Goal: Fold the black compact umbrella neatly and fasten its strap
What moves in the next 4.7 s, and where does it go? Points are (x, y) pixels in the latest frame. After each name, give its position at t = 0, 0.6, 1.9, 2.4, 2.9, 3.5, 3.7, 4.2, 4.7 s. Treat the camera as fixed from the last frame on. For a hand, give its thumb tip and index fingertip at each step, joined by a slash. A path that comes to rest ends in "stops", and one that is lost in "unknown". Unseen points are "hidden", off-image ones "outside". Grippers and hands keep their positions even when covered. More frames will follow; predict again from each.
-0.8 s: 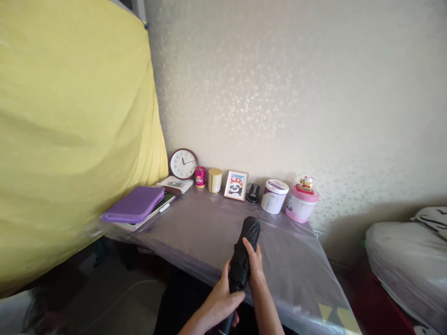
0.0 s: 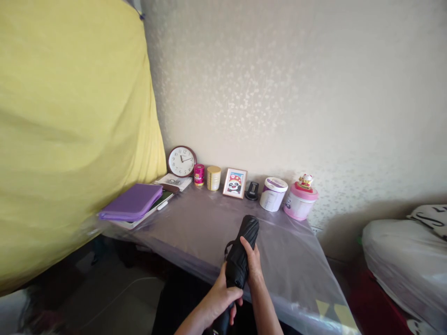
left hand: (242, 291)/(235, 262) (237, 292)/(233, 262) (229, 269)/(232, 239) (228, 269)/(235, 243) (229, 271)/(231, 244) (220, 276)/(229, 247) (220, 275)/(231, 246) (216, 273)/(227, 246) (217, 271)/(227, 246)
right hand: (243, 238)/(243, 237) (243, 240)/(243, 238) (241, 242)/(238, 239) (245, 242)/(246, 243) (236, 239)/(234, 237) (239, 236)/(232, 232) (237, 238)/(229, 232) (235, 240)/(229, 236) (267, 247)/(265, 244)

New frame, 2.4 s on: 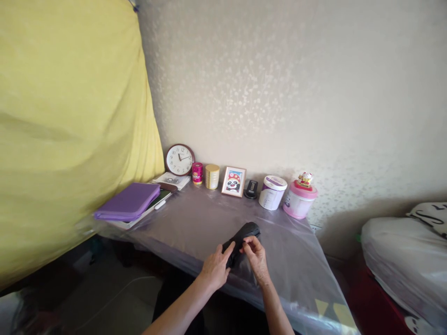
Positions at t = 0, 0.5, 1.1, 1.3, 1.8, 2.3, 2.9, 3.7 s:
black compact umbrella: (236, 247) (234, 249) (232, 249) (232, 251) (232, 250) (236, 247) (231, 242) (229, 240)
left hand: (226, 269)/(233, 243) (227, 271)/(230, 243) (218, 276)/(228, 247) (218, 275)/(229, 246) (214, 273)/(225, 246) (215, 272)/(225, 246) (212, 251)/(211, 238) (207, 250)/(213, 229)
right hand: (244, 242)/(245, 243) (234, 239)/(233, 237) (237, 236)/(231, 231) (236, 238)/(227, 232) (234, 240)/(227, 235) (265, 246)/(263, 244) (276, 254)/(272, 252) (275, 257)/(271, 253)

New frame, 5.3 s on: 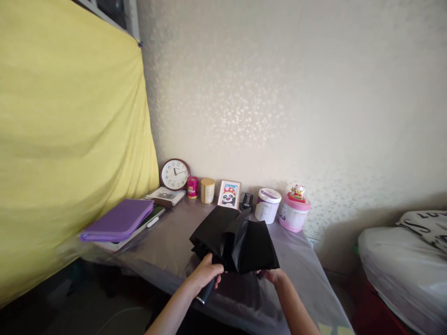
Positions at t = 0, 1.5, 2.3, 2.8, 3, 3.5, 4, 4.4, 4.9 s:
black compact umbrella: (232, 242) (246, 266) (246, 271) (245, 274) (244, 273) (243, 270) (246, 272) stops
left hand: (224, 269)/(222, 264) (216, 294)/(226, 268) (219, 301)/(228, 270) (219, 314)/(230, 279) (223, 306)/(231, 281) (232, 295)/(240, 269) (229, 297)/(237, 269) stops
right hand: (252, 251)/(255, 259) (274, 247)/(269, 244) (252, 247)/(246, 247) (241, 242)/(238, 242) (239, 243)/(236, 243) (236, 250)/(233, 251) (239, 244)/(235, 248) (257, 234)/(254, 234) (275, 270)/(275, 273)

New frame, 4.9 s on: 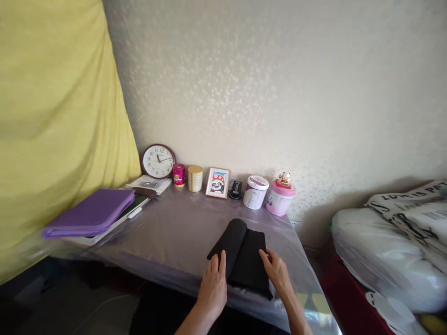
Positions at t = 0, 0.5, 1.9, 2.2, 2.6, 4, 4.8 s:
left hand: (216, 280)/(223, 252) (217, 280)/(221, 254) (218, 280)/(228, 254) (215, 283)/(226, 253) (214, 284)/(224, 253) (218, 280)/(222, 259) (227, 272)/(231, 258)
right hand: (261, 251)/(261, 254) (237, 231)/(236, 234) (224, 243)/(218, 243) (228, 230)/(223, 233) (247, 221)/(244, 221) (232, 226)/(232, 222) (222, 233)/(217, 236)

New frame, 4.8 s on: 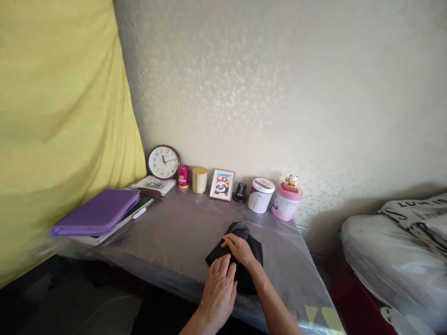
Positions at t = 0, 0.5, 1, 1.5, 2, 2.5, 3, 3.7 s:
left hand: (231, 279)/(235, 265) (225, 279)/(229, 256) (226, 279)/(229, 254) (225, 280)/(227, 254) (221, 292)/(224, 254) (220, 291)/(223, 255) (220, 289)/(222, 261) (223, 282)/(231, 258)
right hand: (226, 237)/(221, 240) (229, 252)/(223, 249) (235, 225)/(231, 224) (266, 248)/(262, 253) (256, 243)/(254, 248) (244, 229)/(243, 227) (231, 231)/(231, 227) (227, 249)/(221, 247)

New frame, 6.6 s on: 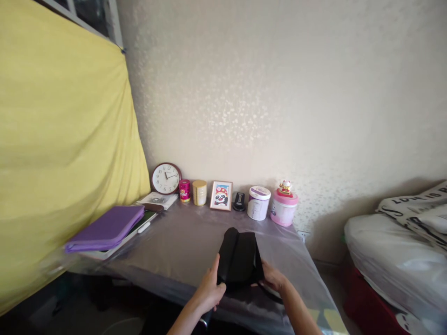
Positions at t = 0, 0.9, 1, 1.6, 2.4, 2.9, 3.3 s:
left hand: (221, 285)/(217, 254) (218, 292)/(217, 262) (218, 293)/(218, 263) (217, 295)/(224, 267) (212, 304)/(228, 263) (212, 299)/(227, 262) (213, 297)/(224, 261)
right hand: (252, 265)/(248, 261) (231, 235)/(231, 237) (228, 236)/(228, 236) (220, 240)/(218, 242) (229, 237)/(225, 234) (250, 234)/(249, 233) (259, 256)/(258, 258)

